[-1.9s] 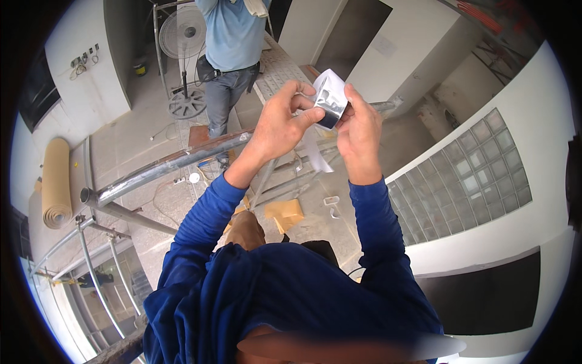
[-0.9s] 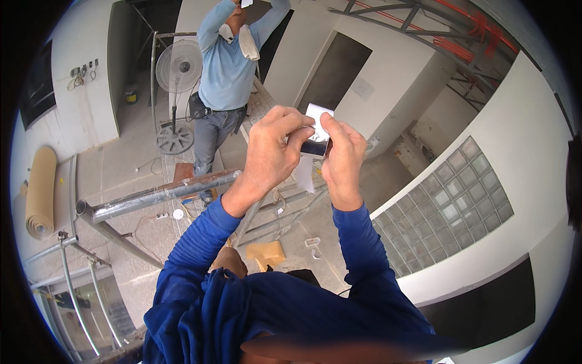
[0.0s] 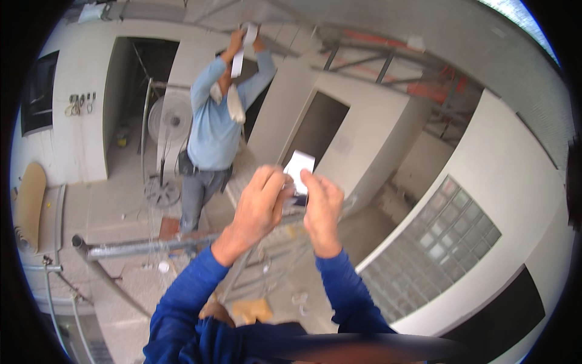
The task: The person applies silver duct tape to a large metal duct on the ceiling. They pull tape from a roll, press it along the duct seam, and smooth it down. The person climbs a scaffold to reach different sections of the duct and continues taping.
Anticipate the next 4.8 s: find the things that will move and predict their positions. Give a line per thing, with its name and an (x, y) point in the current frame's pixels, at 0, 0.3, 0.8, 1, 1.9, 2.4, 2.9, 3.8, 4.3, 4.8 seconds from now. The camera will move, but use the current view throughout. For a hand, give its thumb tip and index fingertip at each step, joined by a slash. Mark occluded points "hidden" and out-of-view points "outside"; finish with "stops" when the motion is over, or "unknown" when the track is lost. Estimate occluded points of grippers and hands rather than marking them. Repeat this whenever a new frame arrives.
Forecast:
roll of silver foil tape: (298, 178) (295, 175) (306, 171) (314, 177) (339, 197) (403, 83) (407, 61) (421, 30) (422, 23) (424, 26)
left hand: (287, 190)/(289, 179) (291, 184)/(291, 172) (301, 161)/(302, 159) (310, 166)/(308, 166) (345, 163)/(343, 164) (416, 40)/(416, 43) (415, 20)/(417, 19) outside outside outside
right hand: (306, 172)/(302, 181) (306, 162)/(299, 170) (335, 149)/(316, 160) (339, 161)/(325, 170) (366, 174)/(361, 161) (431, 73)/(430, 56) (434, 48)/(430, 34) (443, 20)/(440, 14) (442, 18)/(441, 17) (442, 20)/(443, 18)

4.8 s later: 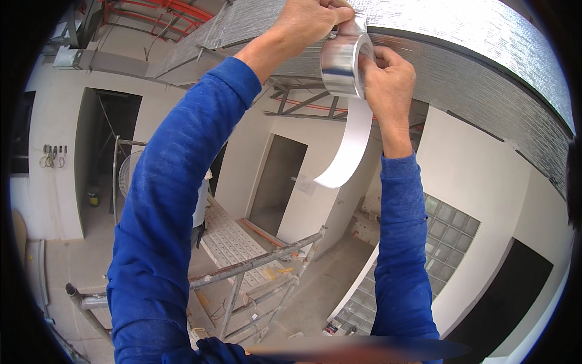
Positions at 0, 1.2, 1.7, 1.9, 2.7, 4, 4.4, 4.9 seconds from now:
roll of silver foil tape: (346, 65) (348, 66) (350, 69) (351, 70) (355, 75) (359, 79) (359, 77) (362, 73)
left hand: (348, 12)/(349, 19) (349, 13)/(350, 19) outside (342, 22)/(360, 17) (337, 37)/(357, 18) (353, 34)/(351, 36) (365, 29)/(353, 24) (367, 35)/(352, 21)
right hand: (360, 55)/(363, 52) (363, 56)/(364, 54) (363, 60)/(366, 57) (365, 60)/(367, 57) (368, 65)/(371, 62) (371, 70)/(374, 67) (370, 69)/(373, 67) (373, 72)/(376, 72)

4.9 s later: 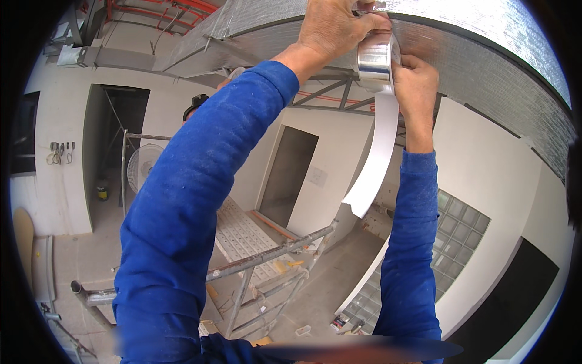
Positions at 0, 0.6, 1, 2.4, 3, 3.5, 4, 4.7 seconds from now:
roll of silver foil tape: (377, 62) (377, 62) (375, 67) (382, 125) (400, 153) (392, 190) (407, 260) (423, 270)
left hand: (383, 22)/(368, 7) (384, 20)/(370, 9) (383, 20)/(368, 8) (354, 17)/outside (229, 113)/(243, 87) (207, 230)/(208, 224) (260, 270)/(262, 265) (259, 303)/(261, 303)
right hand: (389, 61)/(392, 61) (391, 62)/(393, 59) (394, 61)/(395, 54) (396, 116)/(393, 108) (412, 142)/(411, 134) (402, 178)/(401, 170) (420, 246)/(420, 238) (430, 261)/(428, 254)

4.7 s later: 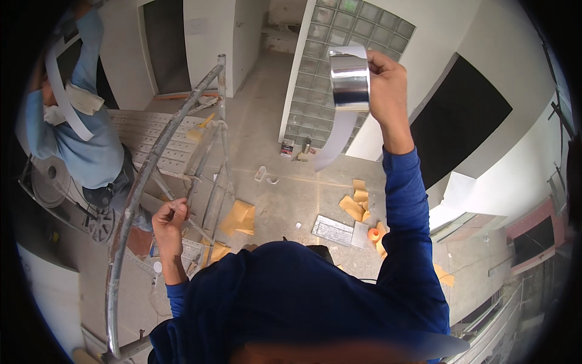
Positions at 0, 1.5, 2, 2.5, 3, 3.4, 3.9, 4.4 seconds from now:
roll of silver foil tape: (350, 79) (307, 124) (339, 86) (415, 58) hidden hidden hidden hidden
left hand: (183, 204)/(186, 202) (298, 100)/(298, 102) (329, 44)/(327, 46) (430, 15)/(439, 9) unknown
right hand: (356, 65)/(350, 57) (321, 106)/(317, 92) (353, 76)/(352, 65) (421, 44)/(416, 31) unknown

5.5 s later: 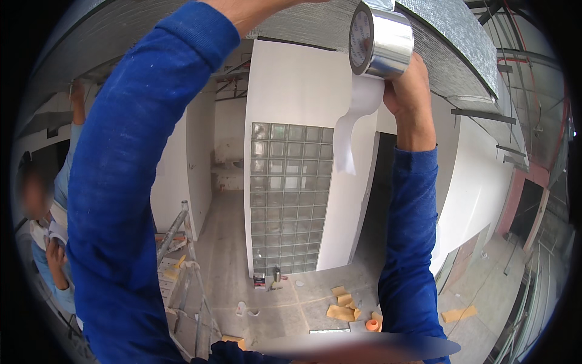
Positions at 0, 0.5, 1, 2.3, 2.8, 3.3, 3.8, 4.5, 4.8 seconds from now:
roll of silver foil tape: (381, 41) (381, 42) (382, 44) (378, 52) (378, 48) (374, 48) (369, 52) (363, 48) (359, 47)
left hand: outside outside outside outside outside outside outside (382, 2)/outside (378, 3)/outside
right hand: (381, 43)/(369, 48) (379, 43)/(368, 48) (381, 47)/(368, 52) (376, 53)/(366, 54) (377, 53)/(364, 49) (372, 55)/(360, 55) (367, 59)/(356, 58) (364, 61)/(352, 60) (363, 63)/(352, 61)

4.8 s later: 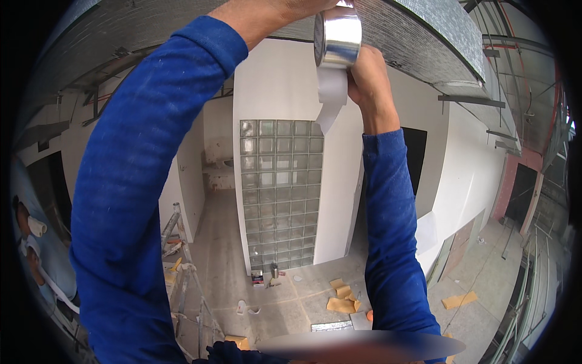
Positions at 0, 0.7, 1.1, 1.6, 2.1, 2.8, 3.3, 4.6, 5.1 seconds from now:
roll of silver foil tape: (337, 36) (335, 35) (334, 33) (326, 83) (295, 97) (329, 119) (386, 140) (407, 161) (416, 166)
left hand: outside outside outside outside outside (390, 16)/outside (430, 25)/(436, 14) (473, 64)/(471, 56) (476, 70)/(473, 62)
right hand: (342, 52)/(330, 52) (337, 46)/(329, 46) (338, 42)/(333, 46) (327, 83)/(321, 84) (298, 97)/(289, 93) (330, 116)/(324, 112) (383, 137)/(380, 132) (405, 157)/(403, 152) (416, 162)/(413, 157)

